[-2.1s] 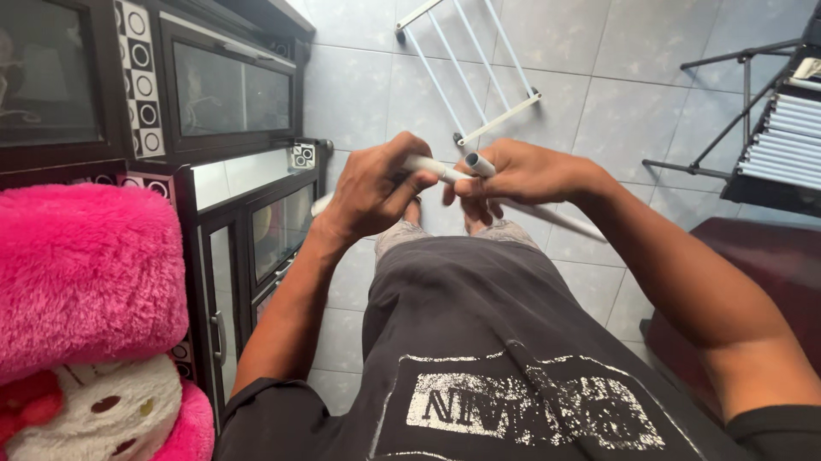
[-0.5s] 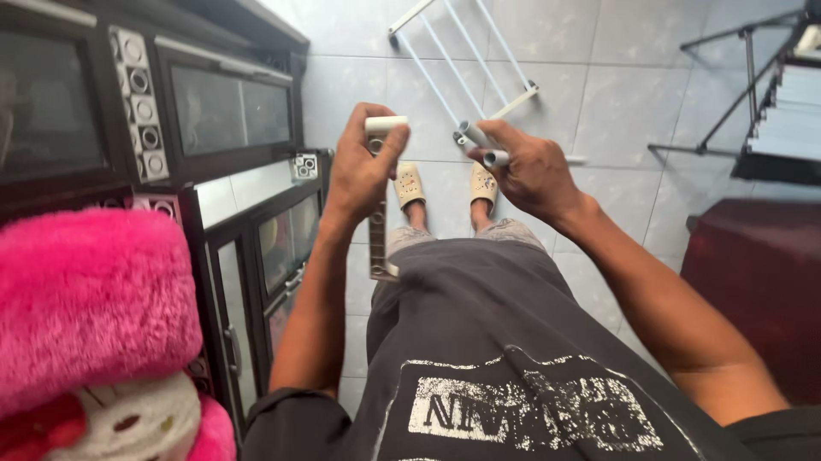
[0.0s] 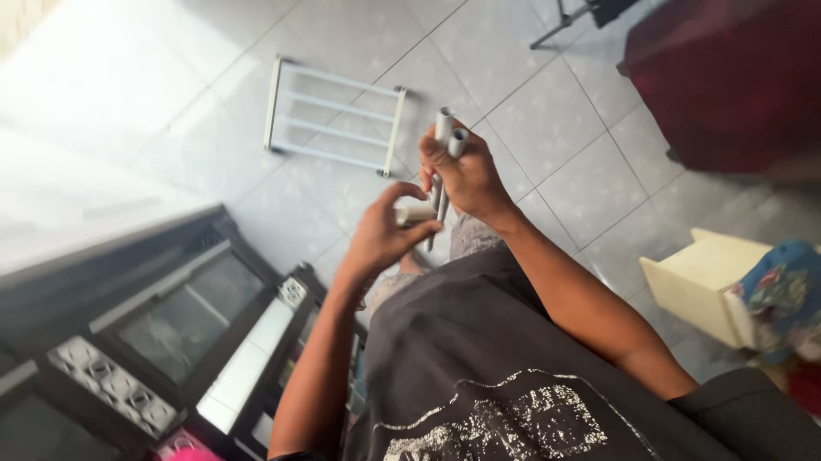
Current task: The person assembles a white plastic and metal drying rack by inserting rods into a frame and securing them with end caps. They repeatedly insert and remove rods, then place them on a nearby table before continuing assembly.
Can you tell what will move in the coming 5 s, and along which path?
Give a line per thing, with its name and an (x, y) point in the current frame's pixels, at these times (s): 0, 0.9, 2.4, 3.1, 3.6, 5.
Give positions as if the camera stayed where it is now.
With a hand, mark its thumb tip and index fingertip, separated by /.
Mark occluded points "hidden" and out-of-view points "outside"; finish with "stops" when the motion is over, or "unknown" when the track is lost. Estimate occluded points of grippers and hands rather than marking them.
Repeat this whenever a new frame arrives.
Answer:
cream plastic side bracket: (413, 218) (515, 96) outside outside outside outside
pair of white rods: (444, 166) (569, 44) outside outside outside outside
left hand: (435, 226)/(419, 202) (590, 88)/(579, 52) outside outside outside (578, 28)/(570, 19)
right hand: (426, 145)/(427, 152) (607, 46)/(592, 37) outside outside outside (590, 32)/(580, 37)

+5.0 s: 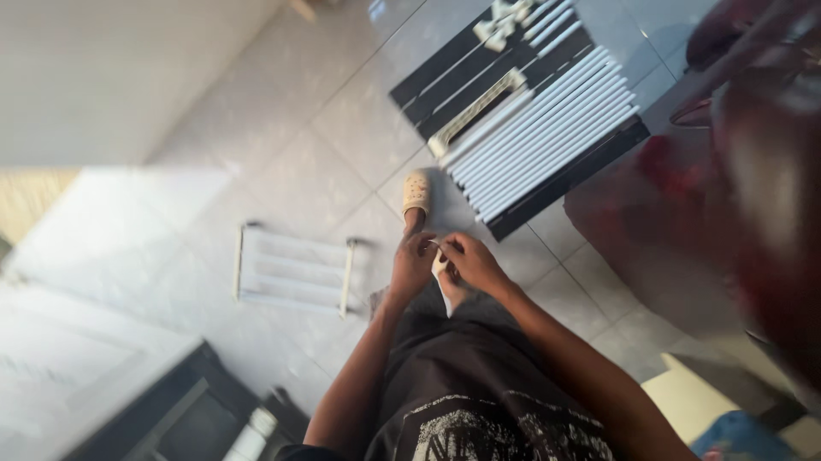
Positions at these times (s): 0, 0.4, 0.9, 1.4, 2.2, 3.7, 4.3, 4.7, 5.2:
wheeled rack frame with four rods: (295, 270) (295, 270) (295, 270) (295, 270) (295, 270) (325, 326) (322, 325) (317, 337) (321, 347)
left hand: (434, 246)/(432, 236) (401, 353)/(401, 344) (353, 434)/(355, 425) (317, 445)/(321, 437) (311, 367)/(315, 362) (361, 332)/(360, 333) (360, 335)/(361, 330) (360, 334)/(364, 340) (355, 332)/(353, 330)
right hand: (444, 248)/(443, 249) (405, 348)/(408, 349) (360, 411)/(365, 410) (345, 416)/(350, 417) (343, 366)/(348, 363) (355, 313)/(361, 318) (356, 315)/(362, 320) (352, 320)/(357, 324) (348, 320)/(353, 328)

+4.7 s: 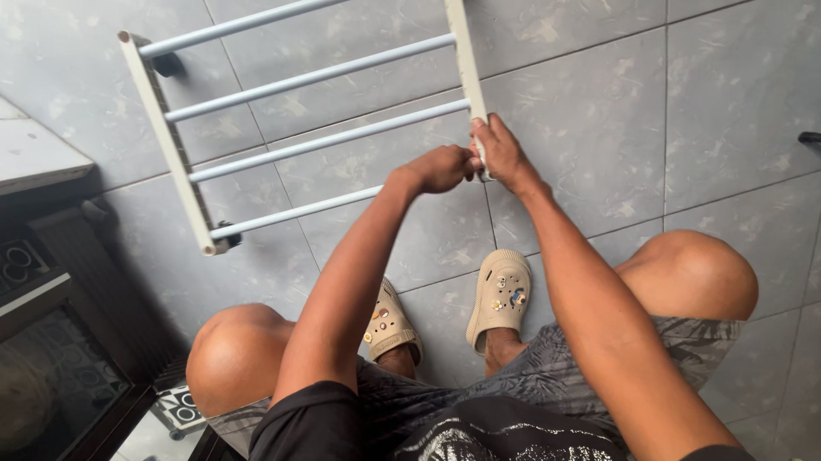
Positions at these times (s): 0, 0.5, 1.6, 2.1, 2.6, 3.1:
wheeled rack frame with four rods: (310, 115) (311, 139) (328, 167) (338, 174) (356, 181) (358, 191)
left hand: (478, 162)/(468, 175) (455, 151)/(449, 144) (446, 118)/(435, 113) (467, 120)/(449, 127) (470, 96)/(452, 105) (455, 94)/(449, 88)
right hand: (480, 121)/(475, 137) (475, 118)/(460, 139) (478, 112)/(463, 138) (484, 86)/(470, 118) (489, 90)/(473, 115) (490, 66)/(468, 90)

